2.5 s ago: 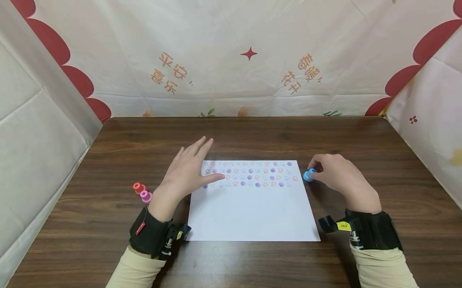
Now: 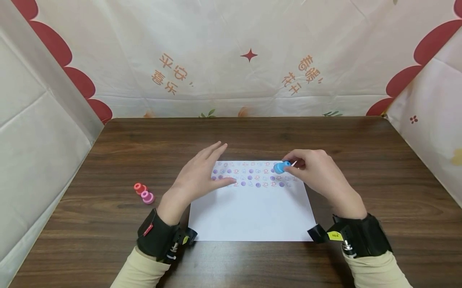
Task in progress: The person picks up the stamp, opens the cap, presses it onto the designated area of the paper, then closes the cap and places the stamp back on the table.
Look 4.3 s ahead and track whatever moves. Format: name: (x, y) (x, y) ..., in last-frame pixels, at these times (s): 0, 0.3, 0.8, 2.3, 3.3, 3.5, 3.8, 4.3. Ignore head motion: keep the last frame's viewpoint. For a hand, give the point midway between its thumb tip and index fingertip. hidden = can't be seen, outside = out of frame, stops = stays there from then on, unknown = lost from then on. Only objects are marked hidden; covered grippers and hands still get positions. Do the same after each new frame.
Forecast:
blue stamp: (283, 166) (280, 166) (272, 168) (257, 172) stops
blue stamp cap: (278, 169) (275, 168) (267, 170) (249, 174) stops
left hand: (238, 163) (240, 162) (249, 167) (261, 175) (259, 175) stops
right hand: (292, 166) (289, 166) (281, 170) (268, 173) stops

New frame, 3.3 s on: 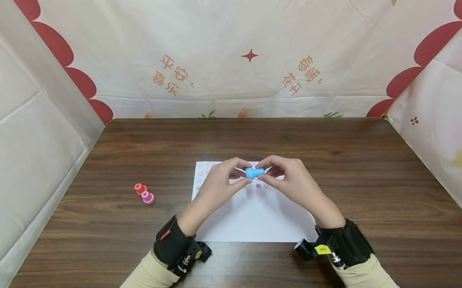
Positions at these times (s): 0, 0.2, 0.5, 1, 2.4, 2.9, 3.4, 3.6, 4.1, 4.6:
blue stamp: (257, 172) (257, 172) (257, 172) (256, 172) (264, 168) (281, 166) (279, 164) (277, 163) (269, 163) (253, 163)
blue stamp cap: (249, 174) (249, 174) (249, 173) (248, 172) hidden (210, 164) (202, 170) (199, 170) (194, 168) (192, 167)
right hand: (265, 174) (266, 174) (265, 175) (266, 174) (277, 169) (292, 168) (290, 165) (288, 165) (279, 163) (262, 162)

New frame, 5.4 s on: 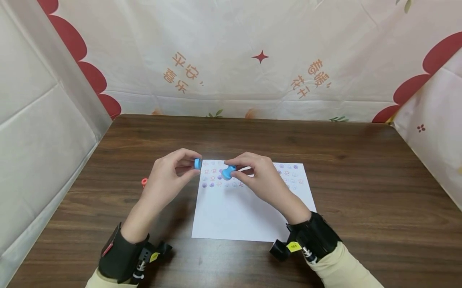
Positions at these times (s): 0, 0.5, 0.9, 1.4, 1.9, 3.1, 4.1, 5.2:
blue stamp: (228, 172) (215, 179) (207, 184) (203, 187) stops
right hand: (235, 170) (221, 178) (212, 181) (207, 185) (205, 185) (206, 188) stops

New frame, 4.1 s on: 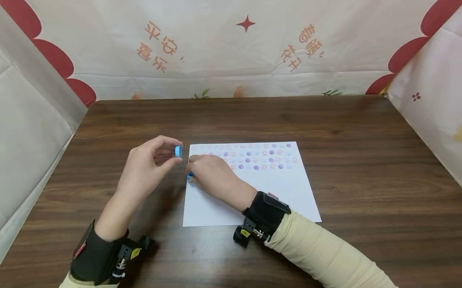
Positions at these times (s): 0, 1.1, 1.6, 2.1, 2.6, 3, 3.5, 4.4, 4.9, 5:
blue stamp: (191, 177) (190, 177) (190, 177) (190, 178) (195, 173) (200, 167) (210, 158) (239, 138) (258, 133) (261, 133)
right hand: (195, 178) (196, 178) (196, 177) (196, 176) (199, 171) (204, 166) (214, 157) (244, 140) (266, 134) (269, 134)

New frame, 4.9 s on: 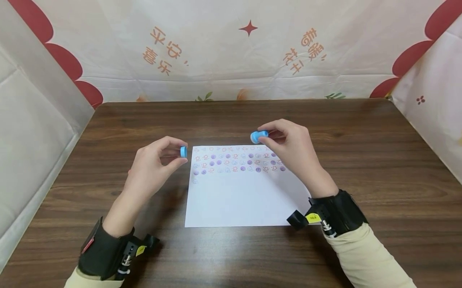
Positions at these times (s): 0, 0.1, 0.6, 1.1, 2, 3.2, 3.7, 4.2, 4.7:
blue stamp: (259, 136) (263, 136) (271, 146) (274, 149) (267, 149) (253, 155) (246, 160) (239, 164) (236, 165)
blue stamp cap: (184, 151) (185, 152) (188, 157) (192, 160) (198, 159) (213, 160) (218, 161) (223, 164) (225, 165)
left hand: (193, 154) (193, 155) (197, 159) (201, 162) (208, 160) (222, 162) (227, 164) (232, 165) (235, 165)
right hand: (267, 137) (271, 137) (281, 148) (284, 151) (277, 151) (263, 157) (255, 162) (248, 166) (245, 166)

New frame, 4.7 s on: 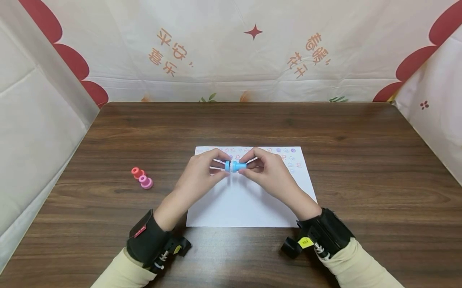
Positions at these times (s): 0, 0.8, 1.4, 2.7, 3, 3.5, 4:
blue stamp: (238, 166) (237, 168) (238, 167) (242, 164) (251, 159) (267, 153) (284, 150)
blue stamp cap: (227, 166) (229, 168) (230, 168) (234, 165) (243, 159) (259, 153) (276, 150)
left hand: (238, 167) (239, 169) (240, 169) (242, 165) (238, 163) (226, 159) (211, 157)
right hand: (248, 168) (246, 169) (246, 169) (252, 166) (260, 162) (277, 155) (293, 151)

